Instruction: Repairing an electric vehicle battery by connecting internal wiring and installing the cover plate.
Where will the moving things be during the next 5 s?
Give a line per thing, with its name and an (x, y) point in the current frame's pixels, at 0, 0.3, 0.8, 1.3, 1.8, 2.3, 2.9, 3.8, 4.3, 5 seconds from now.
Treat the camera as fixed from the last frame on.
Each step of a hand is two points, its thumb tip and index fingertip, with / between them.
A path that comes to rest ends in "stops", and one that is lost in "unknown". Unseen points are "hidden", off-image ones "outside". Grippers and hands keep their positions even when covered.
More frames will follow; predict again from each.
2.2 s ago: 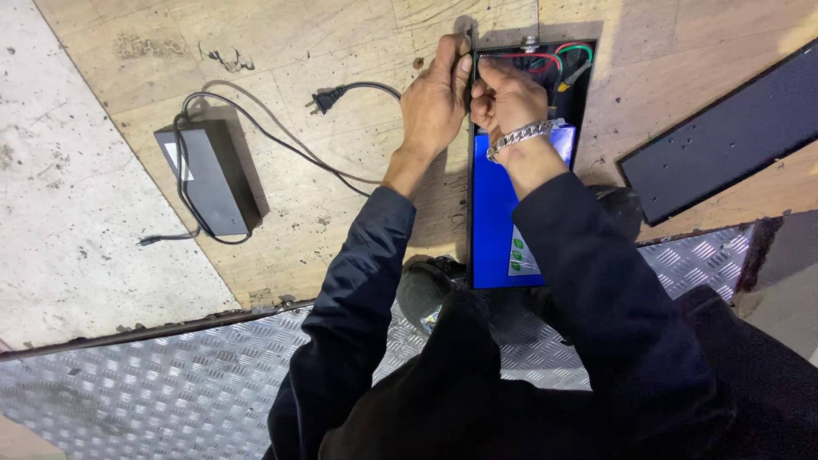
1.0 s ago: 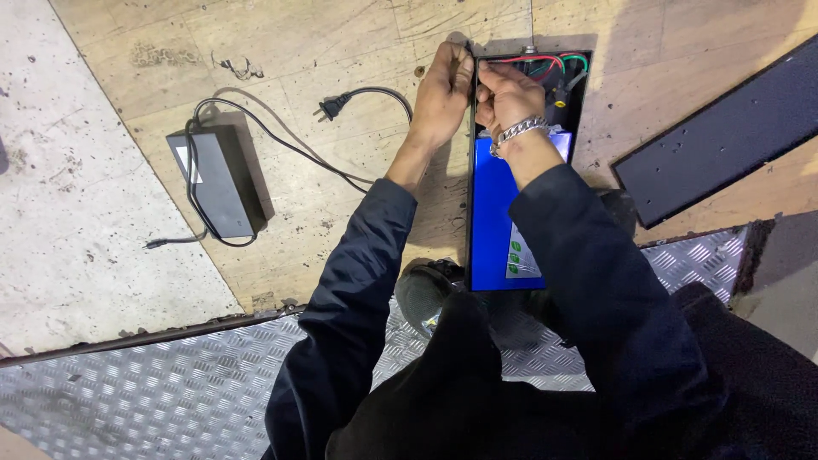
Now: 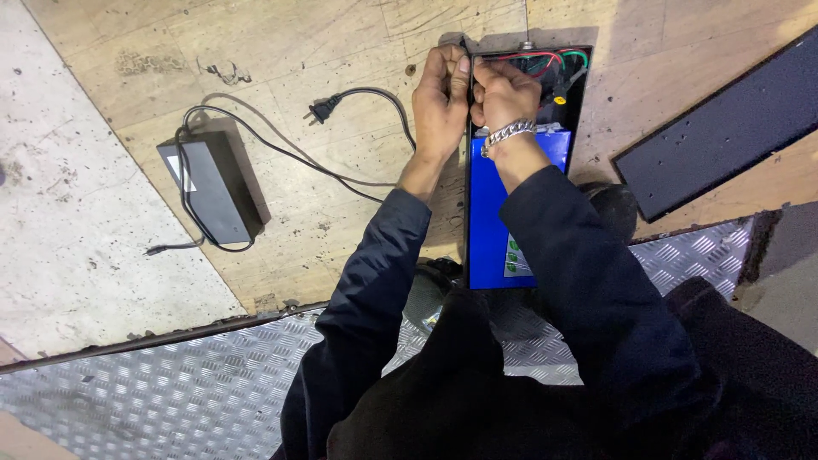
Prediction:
black battery case with blue cell pack: (519, 170) (521, 172) (523, 175) (519, 177) (502, 163) (359, 211) (369, 220) (415, 212) stops
red and green wire lead with yellow connector: (534, 54) (538, 57) (532, 68) (532, 68) (532, 68) (532, 68) (493, 173) (459, 266) (454, 269) (471, 215)
left hand: (465, 60)/(465, 62) (465, 64)/(469, 62) (485, 108)/(459, 84) (495, 292)/(461, 266) (457, 279)/(428, 252) (292, 264)/(246, 245) (467, 247)/(453, 228) (468, 211)/(461, 211) (457, 212)/(457, 210) (448, 228)/(450, 228)
right hand: (475, 57)/(480, 81) (479, 70)/(481, 76) (583, 80)/(599, 20) (550, 50)/(586, 42) (572, 35)/(621, 40) (481, 222)/(510, 227) (480, 194)/(465, 181) (478, 204)/(468, 193) (472, 207)/(469, 196) (470, 212)/(466, 198)

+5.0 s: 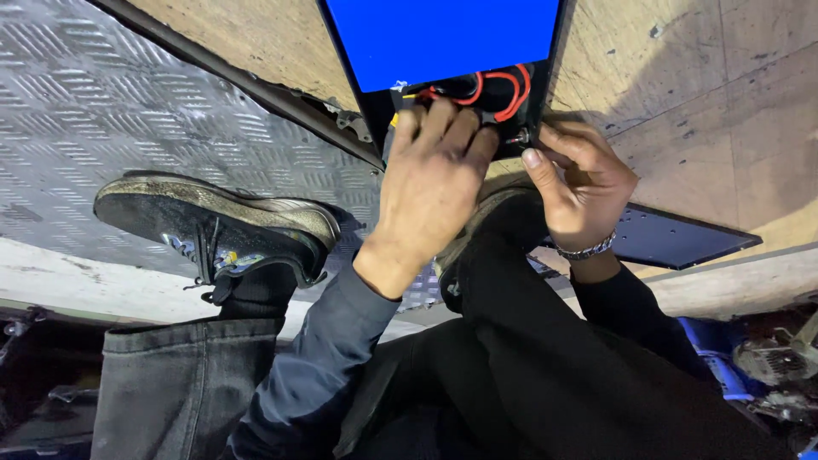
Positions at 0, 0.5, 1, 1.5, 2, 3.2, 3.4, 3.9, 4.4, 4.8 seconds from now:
red and green wire lead with yellow connector: (504, 142) (387, 159) (387, 166) (424, 161) (470, 154) (435, 140) (440, 129) (432, 160) (433, 154) (392, 158)
left hand: (489, 142)/(488, 142) (517, 144)/(505, 125) (519, 137)/(511, 131) (496, 170)/(496, 135) (445, 160)/(440, 148) (406, 155)/(403, 148) (419, 140)/(408, 127) (409, 174)/(399, 160) (406, 189)/(402, 165) (507, 153)/(509, 125)

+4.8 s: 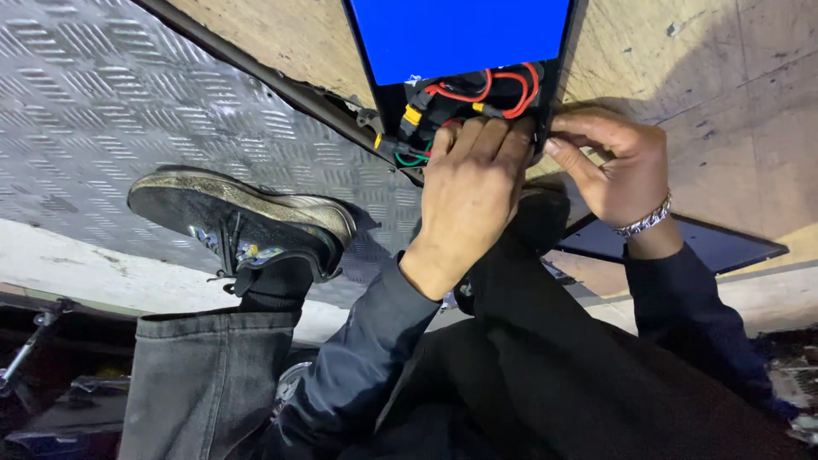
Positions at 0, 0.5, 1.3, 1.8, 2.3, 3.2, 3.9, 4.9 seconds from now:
black battery case with blue cell pack: (460, 38) (461, 37) (460, 44) (458, 42) (462, 50) (460, 52) (458, 48) (453, 55)
red and green wire lead with yellow connector: (412, 158) (404, 158) (406, 157) (391, 158) (390, 155) (391, 157) (393, 156) (370, 136)
left hand: (525, 152)/(526, 125) (528, 143)/(523, 132) (518, 147)/(522, 136) (501, 153)/(502, 142) (514, 146)/(508, 123) (505, 142)/(515, 131) (508, 141)/(502, 144) (478, 137)/(487, 130)
right hand: (544, 140)/(551, 124) (543, 133)/(552, 121) (539, 134)/(543, 123) (528, 141)/(528, 127) (538, 142)/(536, 140) (529, 142)/(543, 170) (533, 141)/(527, 128) (507, 149)/(528, 152)

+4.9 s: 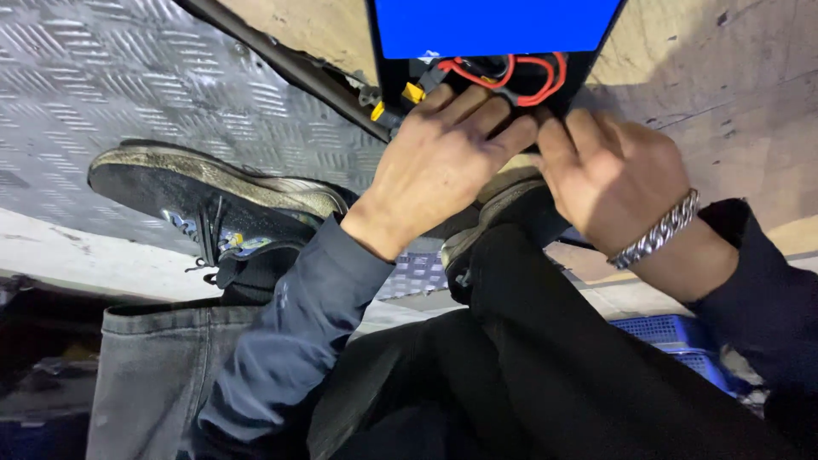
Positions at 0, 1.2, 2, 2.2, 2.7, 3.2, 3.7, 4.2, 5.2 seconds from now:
black battery case with blue cell pack: (488, 28) (492, 58) (489, 65) (487, 69) (487, 68) (491, 66) (486, 69) (487, 69) (484, 75)
red and green wire lead with yellow connector: (387, 120) (395, 127) (475, 162) (473, 152) (454, 178) (443, 194) (441, 174) (447, 189) (432, 163)
left hand: (513, 128)/(526, 121) (507, 137)/(492, 109) (456, 165)/(458, 182) (440, 167)/(444, 138) (437, 186)/(430, 197) (416, 218)/(422, 205) (418, 180)/(416, 215) (422, 184)/(416, 207) (403, 186)/(400, 167)
right hand: (535, 140)/(559, 146) (541, 149)/(548, 127) (544, 158)/(543, 121) (541, 156)/(539, 120) (539, 161)/(540, 120) (541, 161)/(543, 120) (540, 156)/(541, 122) (540, 152)/(543, 123) (539, 146)/(540, 121)

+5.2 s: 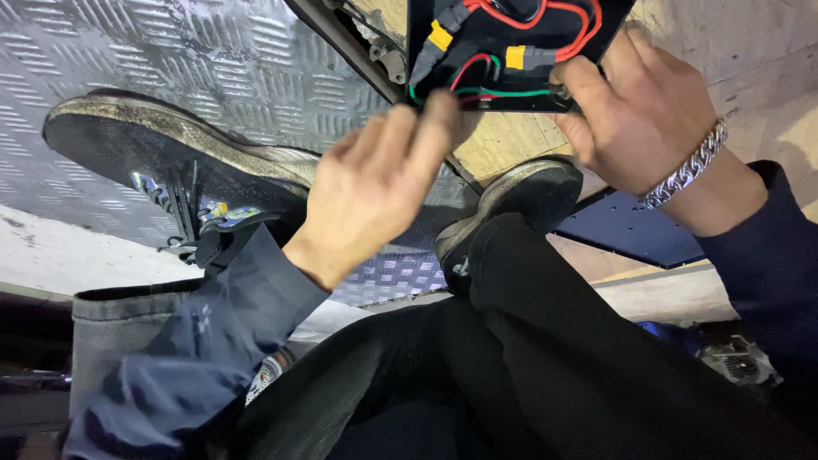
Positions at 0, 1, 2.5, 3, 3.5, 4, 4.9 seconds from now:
red and green wire lead with yellow connector: (473, 93) (474, 109) (471, 108) (472, 96) (479, 112) (469, 105) (474, 93)
left hand: (436, 124)/(437, 97) (443, 115)/(437, 175) (442, 117)/(431, 162) (453, 127)/(436, 105) (448, 133)/(433, 89) (435, 113)/(430, 168) (423, 119)/(444, 108)

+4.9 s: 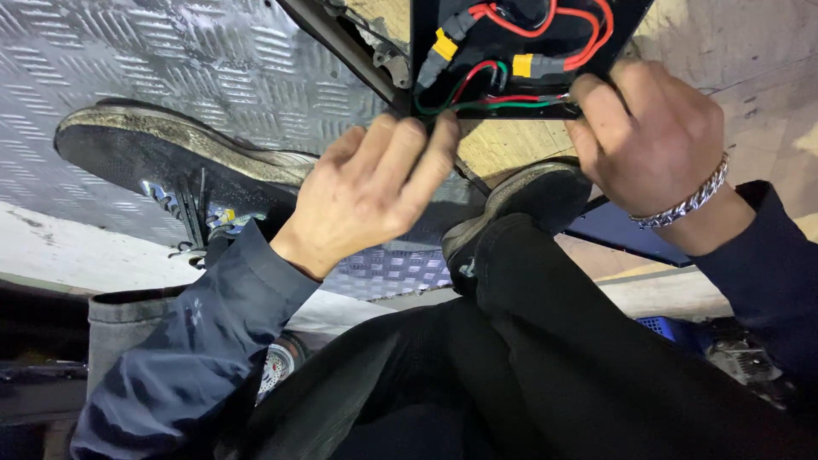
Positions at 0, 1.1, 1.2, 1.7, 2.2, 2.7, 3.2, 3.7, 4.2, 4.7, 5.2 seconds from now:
black battery case with blue cell pack: (521, 28) (529, 28) (528, 27) (522, 28) (519, 28) outside outside outside outside (510, 25) (521, 35)
red and green wire lead with yellow connector: (478, 103) (469, 116) (474, 130) (474, 126) (478, 123) (506, 108) (434, 112) (432, 111) (555, 103) (463, 103) (448, 110)
left hand: (426, 131)/(447, 119) (440, 109)/(446, 104) (445, 111)/(462, 109) (460, 150)/(458, 118) (455, 135)/(449, 175) (469, 120)/(439, 122) (580, 107)/(570, 102) (588, 97)/(573, 101) (522, 125)/(534, 93) (402, 143)/(422, 122) (404, 133)/(405, 120)
right hand: (581, 99)/(582, 89) (597, 109)/(604, 100) (601, 113)/(605, 102) (594, 103)/(588, 94) (587, 98)/(585, 88) (596, 125)/(615, 59) (611, 101)/(618, 79) (606, 99)/(603, 109) (630, 100)/(638, 69) (578, 94)/(589, 90) (591, 120)/(584, 85)

